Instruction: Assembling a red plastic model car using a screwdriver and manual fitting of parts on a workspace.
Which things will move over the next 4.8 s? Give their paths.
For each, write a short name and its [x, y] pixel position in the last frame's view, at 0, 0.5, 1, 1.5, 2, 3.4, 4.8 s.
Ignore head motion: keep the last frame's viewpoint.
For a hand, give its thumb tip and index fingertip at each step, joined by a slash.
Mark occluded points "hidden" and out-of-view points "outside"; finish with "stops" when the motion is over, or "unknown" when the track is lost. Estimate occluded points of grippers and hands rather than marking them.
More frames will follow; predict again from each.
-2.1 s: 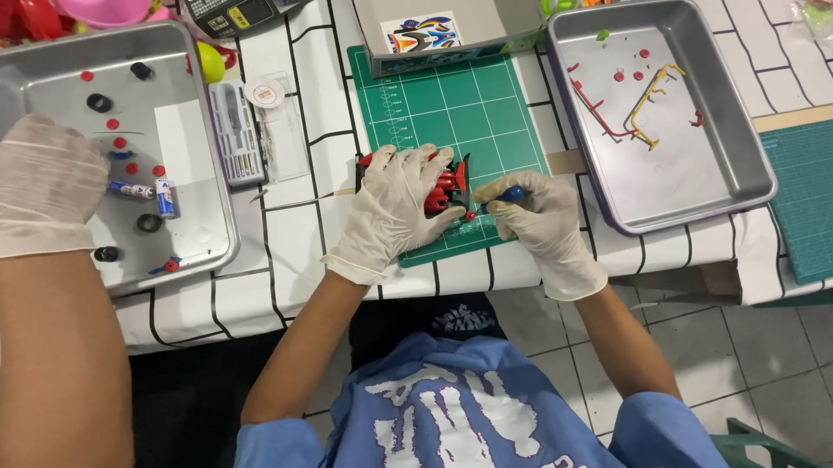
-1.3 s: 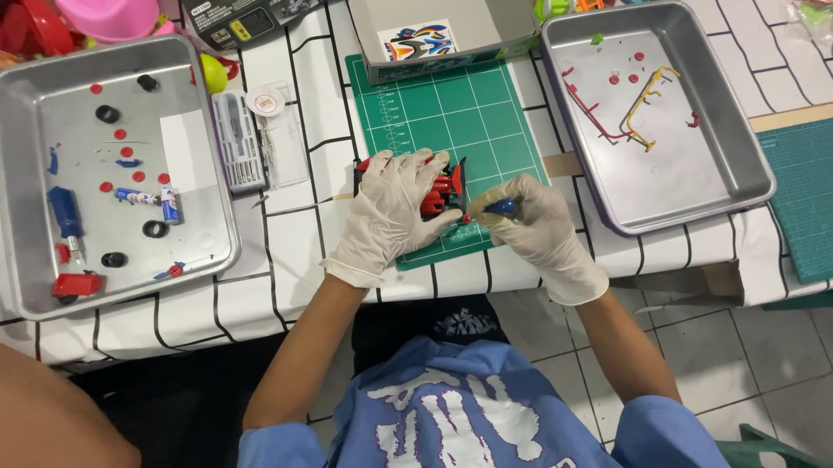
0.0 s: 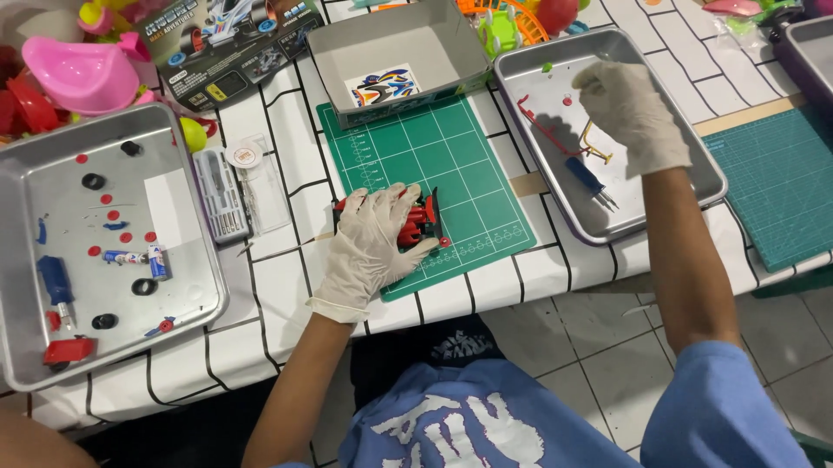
small red roller: [568, 101] [512, 148] [450, 200] [449, 197] [443, 203] stops
left hand: [437, 244]/[413, 185] [439, 254]/[423, 193] stops
right hand: [586, 97]/[574, 88] [586, 86]/[561, 89] [449, 206]/[443, 177] [446, 205]/[441, 173] [449, 202]/[441, 193] [447, 208]/[442, 198] [445, 212]/[444, 194]

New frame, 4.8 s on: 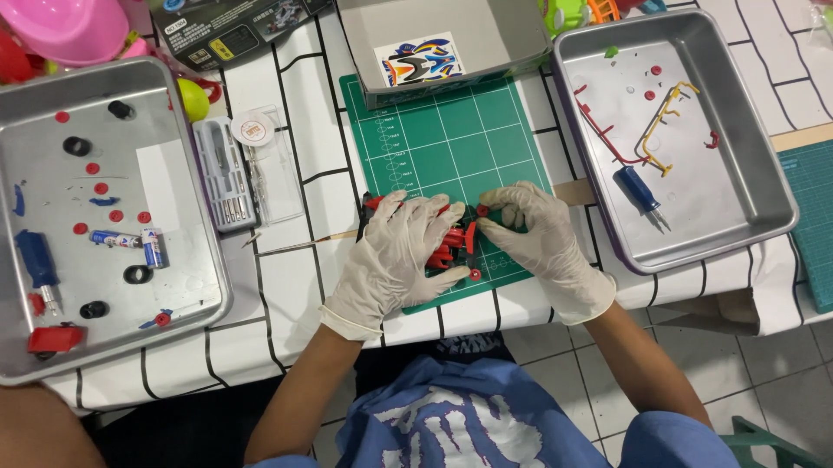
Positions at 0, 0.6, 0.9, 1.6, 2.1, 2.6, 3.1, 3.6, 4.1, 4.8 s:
right hand: [481, 221]/[483, 201] [500, 213]/[496, 199] [551, 218]/[545, 192] [681, 85]/[663, 62] [612, 122]/[621, 87] [486, 210]/[493, 185] [481, 218]/[487, 187] [479, 217]/[484, 187] [479, 217]/[483, 189] [476, 216]/[476, 195]

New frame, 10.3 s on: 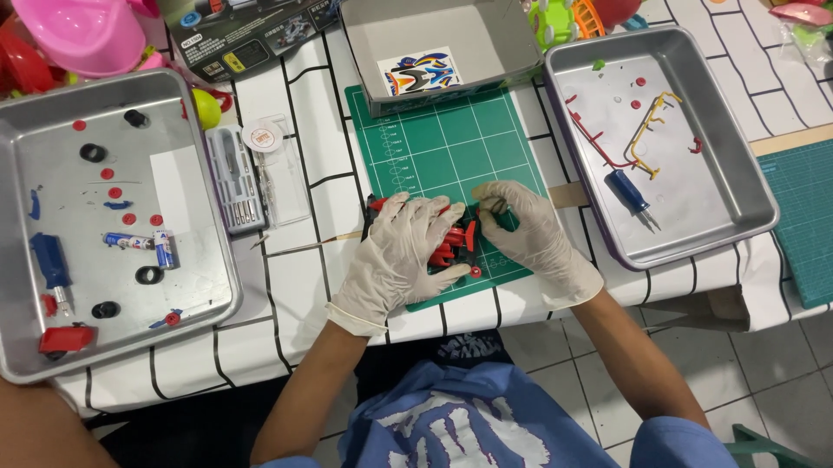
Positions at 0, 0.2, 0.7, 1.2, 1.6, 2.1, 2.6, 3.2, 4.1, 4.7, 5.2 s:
blue-handled screwdriver: [629, 195] [629, 195] [629, 195] [629, 195] [629, 195] [629, 195] [628, 190] [716, 166] [513, 174] stops
left hand: [470, 272]/[463, 206] [469, 271]/[463, 206] [471, 270]/[463, 204] [470, 271]/[462, 207] [471, 271]/[463, 206] [469, 271]/[463, 205] [476, 279]/[467, 206] [488, 245]/[471, 203] stops
right hand: [478, 211]/[475, 197] [479, 211]/[474, 197] [481, 211]/[476, 202] [482, 207]/[475, 192] [479, 209]/[474, 194] [480, 209]/[475, 192] [623, 190]/[633, 177] [691, 173]/[706, 160] [519, 166]/[498, 159] [511, 171]/[492, 163] [500, 175]/[503, 172]

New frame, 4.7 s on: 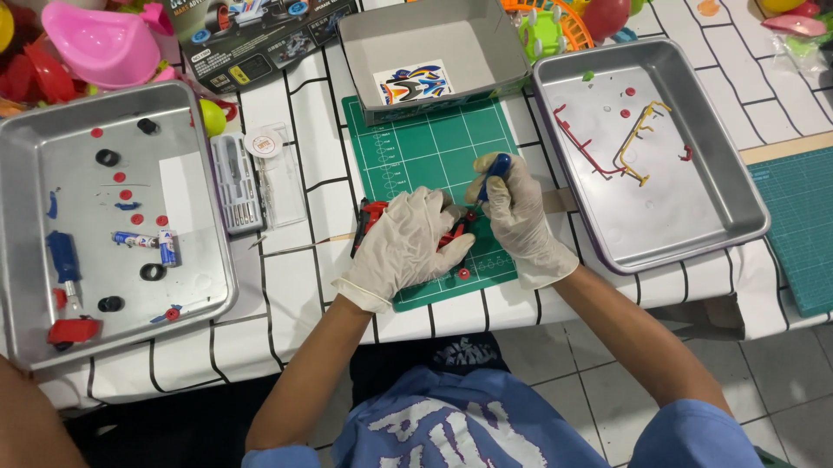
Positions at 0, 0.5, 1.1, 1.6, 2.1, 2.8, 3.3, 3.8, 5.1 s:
red plastic model car: [416, 235] [415, 236] [414, 237] [415, 238] [413, 236] [414, 238] [415, 240] [428, 241] [434, 238]
blue-handled screwdriver: [492, 179] [496, 182] [493, 185] [492, 187] [487, 184] [487, 187] [510, 182] [628, 200] [635, 216]
small red roller: [470, 216] [470, 219] [470, 219] [470, 219] [470, 219] [470, 219] [470, 219] [478, 222] [468, 290]
small red roller: [625, 113] [625, 113] [625, 113] [625, 113] [625, 113] [625, 113] [625, 113] [625, 113] [497, 205]
left hand: [469, 247]/[460, 220] [471, 247]/[459, 219] [470, 247]/[455, 221] [470, 247]/[453, 222] [470, 247]/[452, 226] [471, 246]/[450, 225] [470, 246]/[457, 220] [477, 239]/[461, 188] [424, 218]/[425, 184]
right hand: [494, 176]/[477, 168] [483, 180]/[487, 177] [485, 176]/[479, 174] [477, 182]/[474, 192] [483, 176]/[472, 177] [479, 183]/[477, 178] [509, 174]/[507, 170] [628, 211]/[635, 197] [502, 217]/[497, 191]

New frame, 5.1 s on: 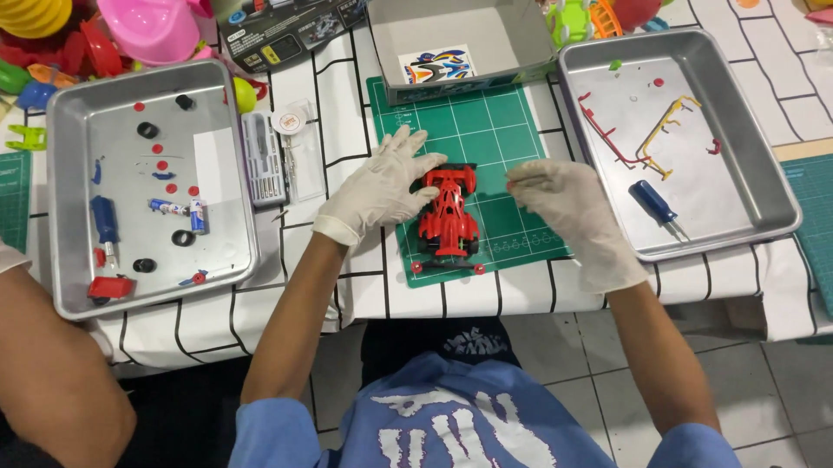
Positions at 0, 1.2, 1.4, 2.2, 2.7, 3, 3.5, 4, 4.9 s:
small red roller: [512, 186] [486, 175] [486, 174] stops
left hand: [439, 196]/[441, 164] [459, 208]/[448, 159] stops
right hand: [516, 196]/[512, 171] [487, 183]/[482, 165] [486, 182]/[480, 165] [490, 179]/[482, 164] [485, 173]/[480, 163] [483, 171]/[477, 159] [481, 173]/[479, 160] [482, 175]/[477, 160] [498, 165]/[485, 146]

